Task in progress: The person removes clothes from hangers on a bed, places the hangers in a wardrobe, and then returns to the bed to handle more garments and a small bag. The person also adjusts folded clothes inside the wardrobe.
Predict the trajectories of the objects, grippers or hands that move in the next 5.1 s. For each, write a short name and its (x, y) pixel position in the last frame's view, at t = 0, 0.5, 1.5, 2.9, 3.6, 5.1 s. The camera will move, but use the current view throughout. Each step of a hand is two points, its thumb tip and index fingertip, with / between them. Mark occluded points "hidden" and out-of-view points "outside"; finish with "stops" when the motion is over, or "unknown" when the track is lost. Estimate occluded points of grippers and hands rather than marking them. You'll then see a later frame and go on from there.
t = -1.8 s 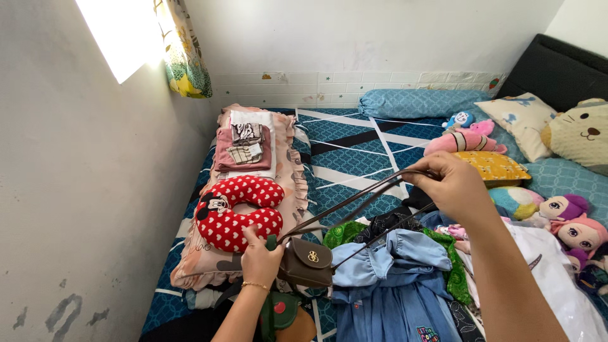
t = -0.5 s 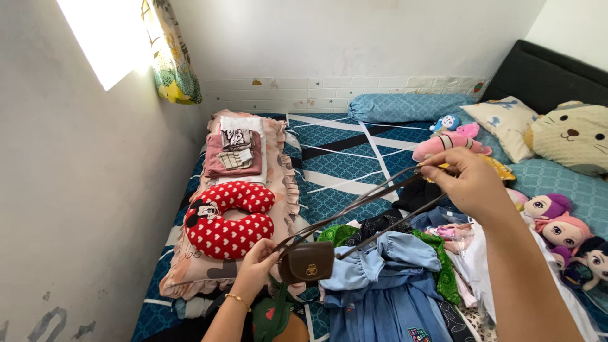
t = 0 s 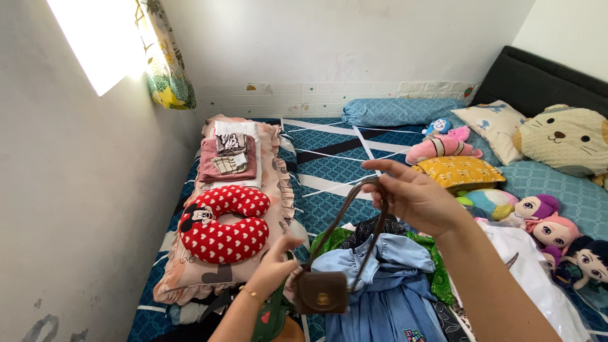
small brown leather bag: (321, 292) (353, 293) (335, 291) (310, 287) (320, 289) (303, 306)
left hand: (301, 262)/(302, 242) (319, 226)/(322, 225) (311, 264)/(319, 248) (338, 192)/(336, 190) (309, 135)/(312, 137) (333, 170)/(337, 158)
right hand: (384, 177)/(367, 165) (390, 199)/(388, 184) (423, 148)/(419, 139) (343, 214)/(337, 213) (340, 256)/(336, 250) (319, 284)/(313, 275)

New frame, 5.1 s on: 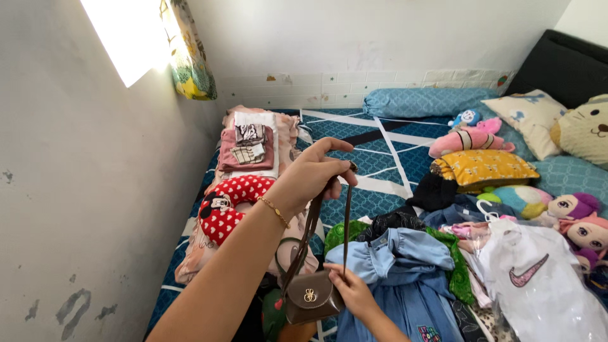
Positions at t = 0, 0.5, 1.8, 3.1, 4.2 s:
small brown leather bag: (313, 297) (324, 291) (233, 312) (242, 336) outside
green and tan bag with red apple: (283, 317) (283, 317) (283, 317) (293, 291) outside
left hand: (345, 163)/(349, 150) (330, 154)/(340, 141) (207, 243)/(211, 232) (258, 192)/(258, 174) (53, 315)/(76, 282)
right hand: (331, 277)/(325, 268) (331, 294)/(332, 260) (295, 258)/(293, 264) (290, 245)/(297, 219) (276, 305)/(272, 288)

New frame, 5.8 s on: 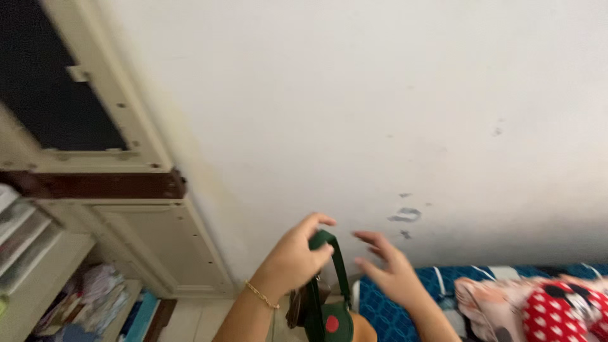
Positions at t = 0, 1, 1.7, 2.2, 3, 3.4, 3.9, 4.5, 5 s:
small brown leather bag: (298, 309) hidden hidden hidden outside outside (111, 310) (350, 340) outside
green and tan bag with red apple: (339, 327) hidden hidden hidden hidden outside outside outside outside
pink plastic hanger: hidden outside outside outside outside (95, 252) outside (360, 338) outside
left hand: (329, 247)/(333, 227) outside outside outside outside outside (136, 238)/(158, 219) (354, 299)/(370, 259) (500, 294)/(488, 291)
right hand: (363, 264)/(362, 240) (26, 247)/(26, 251) outside outside (26, 232)/(20, 226) (153, 227)/(159, 234) (204, 294)/(225, 312) (375, 293)/(375, 294) (511, 323)/(512, 302)

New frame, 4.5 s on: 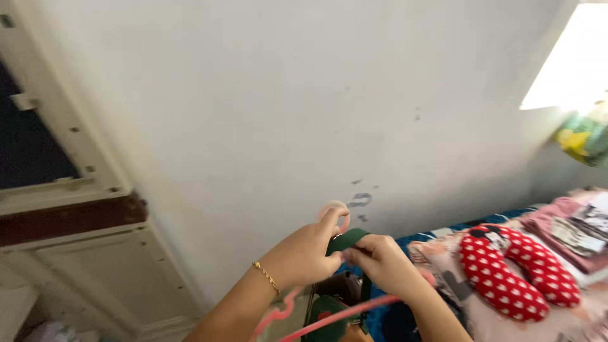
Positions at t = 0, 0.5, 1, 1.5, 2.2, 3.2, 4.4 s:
small brown leather bag: (337, 288) (432, 272) (424, 286) (438, 282) (404, 293) (414, 290) (415, 299)
green and tan bag with red apple: (334, 323) (431, 315) (410, 318) (418, 310) (376, 300) (379, 295) (379, 296)
pink plastic hanger: (344, 285) (449, 269) (452, 281) (441, 279) (432, 283) (431, 282) (421, 262)
left hand: (334, 256)/(341, 223) (433, 223)/(425, 225) (459, 227)/(458, 238) (467, 236)/(459, 241) (436, 237)/(430, 240) (425, 222)/(420, 233) (445, 227)/(443, 229)
right hand: (348, 253)/(349, 255) (445, 247)/(443, 233) (464, 256)/(463, 252) (483, 273)/(514, 252) (442, 266)/(436, 243) (476, 258)/(468, 266) (452, 231)/(446, 224)

